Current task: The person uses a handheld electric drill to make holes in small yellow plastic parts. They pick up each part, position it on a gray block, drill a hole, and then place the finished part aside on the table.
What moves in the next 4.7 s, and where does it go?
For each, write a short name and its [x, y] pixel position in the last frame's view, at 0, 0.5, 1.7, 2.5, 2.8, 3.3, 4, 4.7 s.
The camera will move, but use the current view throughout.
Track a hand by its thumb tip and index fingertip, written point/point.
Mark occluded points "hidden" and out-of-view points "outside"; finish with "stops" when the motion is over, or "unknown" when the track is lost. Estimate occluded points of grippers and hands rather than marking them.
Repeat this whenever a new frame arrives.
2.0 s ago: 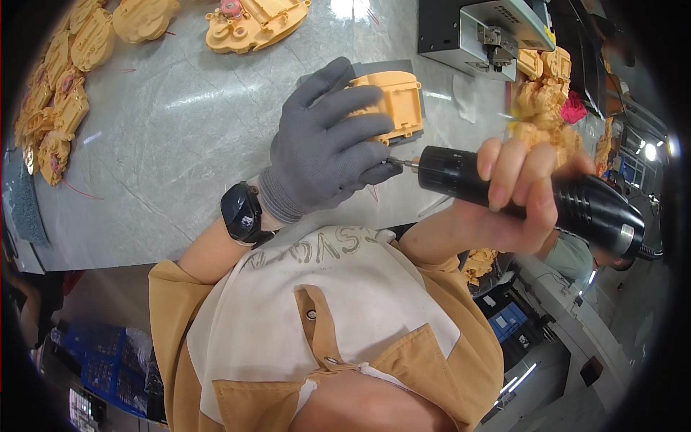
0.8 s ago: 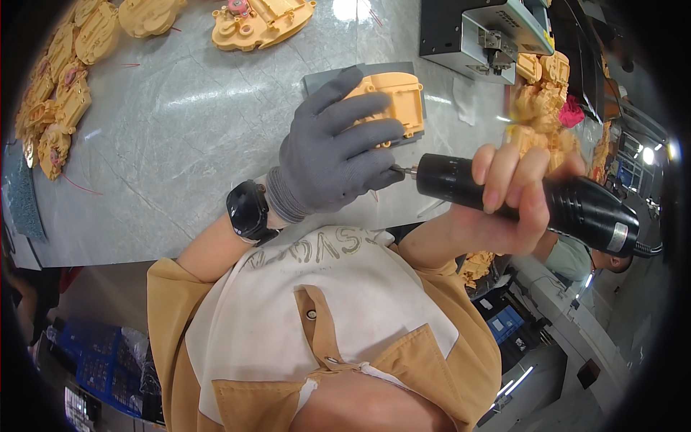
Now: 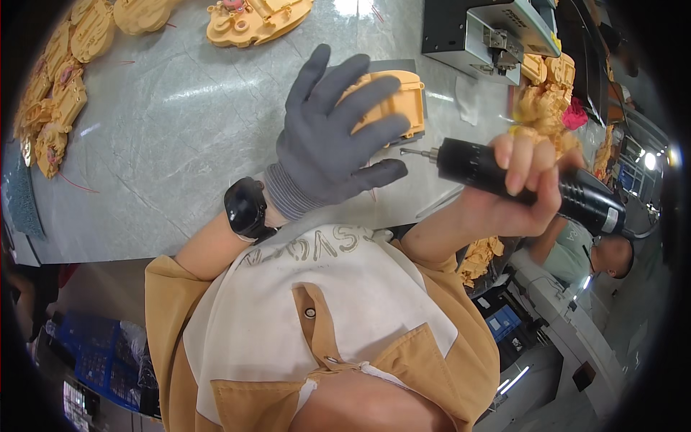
black electric drill: [529, 184] [535, 209] [545, 223] [532, 208] [532, 206] [534, 206] [531, 180] [579, 112]
left hand: [388, 164]/[403, 120] [398, 188]/[417, 165] [390, 180]/[415, 124] [370, 145]/[378, 80] [370, 148]/[378, 83] [372, 149]/[376, 82] [369, 148]/[371, 79] [364, 150]/[368, 74]
right hand: [556, 185]/[587, 154] [569, 218]/[596, 187] [564, 233]/[608, 201] [521, 190]/[584, 172] [517, 189]/[585, 169] [510, 185]/[583, 168] [492, 135]/[571, 117] [560, 86]/[596, 82]

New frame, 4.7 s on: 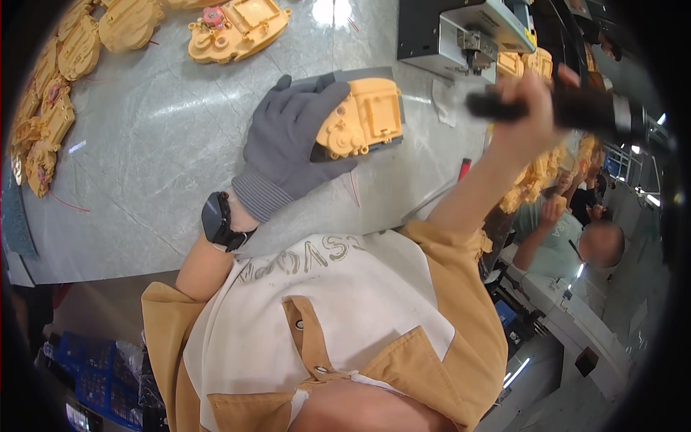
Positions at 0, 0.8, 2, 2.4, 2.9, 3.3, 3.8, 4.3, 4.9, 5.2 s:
black electric drill: [556, 109] [487, 210] [490, 201] [488, 196] [481, 203] [470, 201] [510, 220] [456, 399] [565, 98] [529, 198]
left hand: [346, 159]/[348, 85] [360, 161]/[351, 87] [357, 157]/[355, 92] [356, 158]/[353, 92] [348, 158]/[354, 90] [345, 156]/[353, 89] [355, 157]/[352, 93] [354, 148]/[349, 85] [353, 157]/[344, 84] [354, 159]/[340, 79]
right hand: [536, 85]/[573, 78] [474, 198]/[556, 164] [478, 189]/[551, 149] [471, 184]/[541, 139] [454, 187]/[532, 156] [422, 179]/[504, 138] [420, 213]/[500, 182] outside/[484, 431] [549, 70]/[574, 67] [543, 195]/[593, 140]

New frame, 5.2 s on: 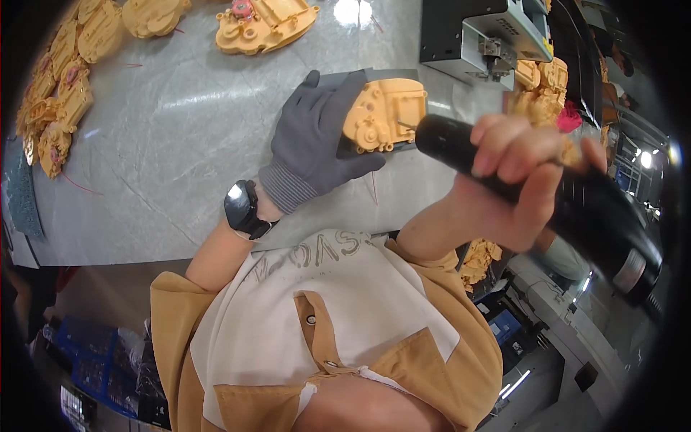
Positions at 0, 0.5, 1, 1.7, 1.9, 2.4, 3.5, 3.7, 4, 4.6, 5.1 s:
black electric drill: [545, 194] [526, 95] [526, 84] [530, 87] [522, 85] [530, 91] [511, 66] [502, 62] [523, 82] [533, 213] [521, 171]
yellow plastic housing: [384, 113] [387, 115] [385, 114] [384, 114] [384, 113] [383, 112] [383, 112] [382, 115] [386, 114] [426, 93] [182, 248]
left hand: [373, 156]/[363, 76] [373, 155]/[364, 76] [375, 155]/[378, 77] [378, 153]/[372, 75] [380, 152]/[370, 76] [386, 151]/[370, 79] [383, 147]/[369, 74] [384, 149]/[369, 74] [386, 145]/[371, 71] [415, 138]/[408, 34] [187, 266]/[138, 245]
right hand: [558, 192]/[604, 140] [530, 62]/[548, 19] [518, 47]/[530, 9] [533, 53]/[542, 21] [531, 53]/[538, 27] [534, 59]/[546, 38] [441, 31]/outside [439, 26]/outside [429, 35]/[488, 12] [539, 195]/[560, 183] [524, 164]/[538, 125]

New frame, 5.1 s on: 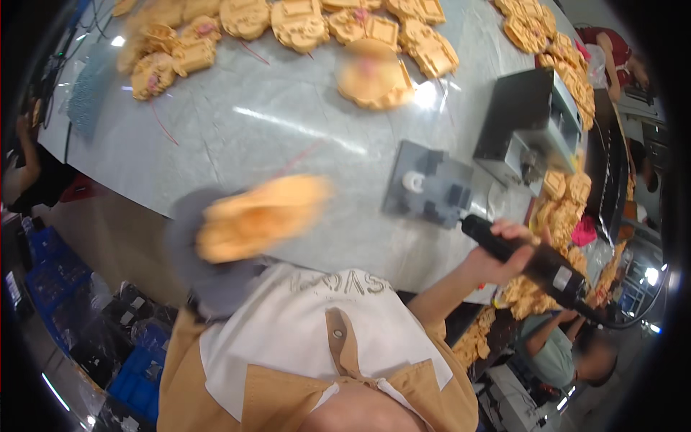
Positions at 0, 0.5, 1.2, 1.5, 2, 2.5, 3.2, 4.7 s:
black electric drill: [527, 259] [524, 259] [515, 251] [511, 249] [511, 230] [510, 233] [587, 288] [544, 262]
yellow plastic housing: [195, 48] [195, 48] [214, 63] [209, 87] [248, 101] [421, 170] [462, 208] [442, 200]
left hand: [252, 235]/[231, 193] [104, 185]/[98, 153] [231, 70]/[210, 50] [223, 60]/[202, 56] [267, 86]/[245, 55] [402, 183]/[405, 139] [451, 230]/[487, 165] [423, 226]/[450, 166]
right hand: [530, 253]/[549, 226] [522, 240]/[539, 231] [500, 227]/[524, 227] [494, 223]/[520, 225] [494, 207]/[508, 212] [487, 209]/[516, 206] [592, 258]/[606, 260] [532, 236]/[556, 227]

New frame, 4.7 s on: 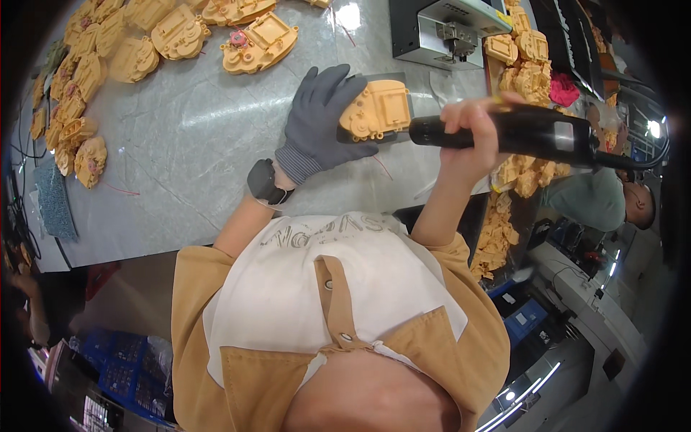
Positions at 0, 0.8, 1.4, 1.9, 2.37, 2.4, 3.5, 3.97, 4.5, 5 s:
black electric drill: [507, 132] [509, 139] [498, 141] [551, 81] [538, 117] [536, 139] [486, 159] [558, 76] [543, 107] [544, 97]
right hand: [479, 107]/[507, 89] [470, 109]/[506, 96] [435, 108]/[476, 96] [519, 45]/[546, 46] [510, 86]/[541, 77] [512, 95]/[548, 86] [442, 129]/[489, 104] [541, 38]/[568, 47] [521, 68]/[550, 73] [521, 59]/[548, 65]

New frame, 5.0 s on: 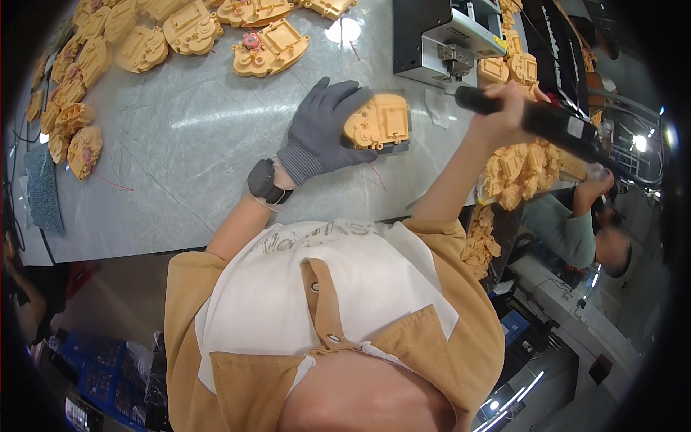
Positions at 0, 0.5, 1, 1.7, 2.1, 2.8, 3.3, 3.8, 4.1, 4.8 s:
black electric drill: [531, 117] [558, 109] [539, 68] [547, 69] [533, 59] [542, 54] [507, 120] [504, 125] [494, 117] [502, 157]
left hand: [370, 151]/[368, 90] [370, 150]/[363, 89] [361, 135]/[355, 92] [363, 135]/[354, 88] [364, 137]/[354, 89] [363, 137]/[355, 90] [363, 136]/[357, 89] [365, 137]/[357, 91] [365, 136]/[358, 88] [364, 154]/[371, 137]
right hand: [512, 82]/[536, 87] [549, 75]/[570, 83] [515, 34]/[533, 45] [527, 34]/[539, 47] [512, 26]/[525, 39] [522, 24]/[531, 35] [490, 91]/[513, 91] [488, 96]/[512, 100] [480, 93]/[505, 97] [478, 138]/[509, 101]

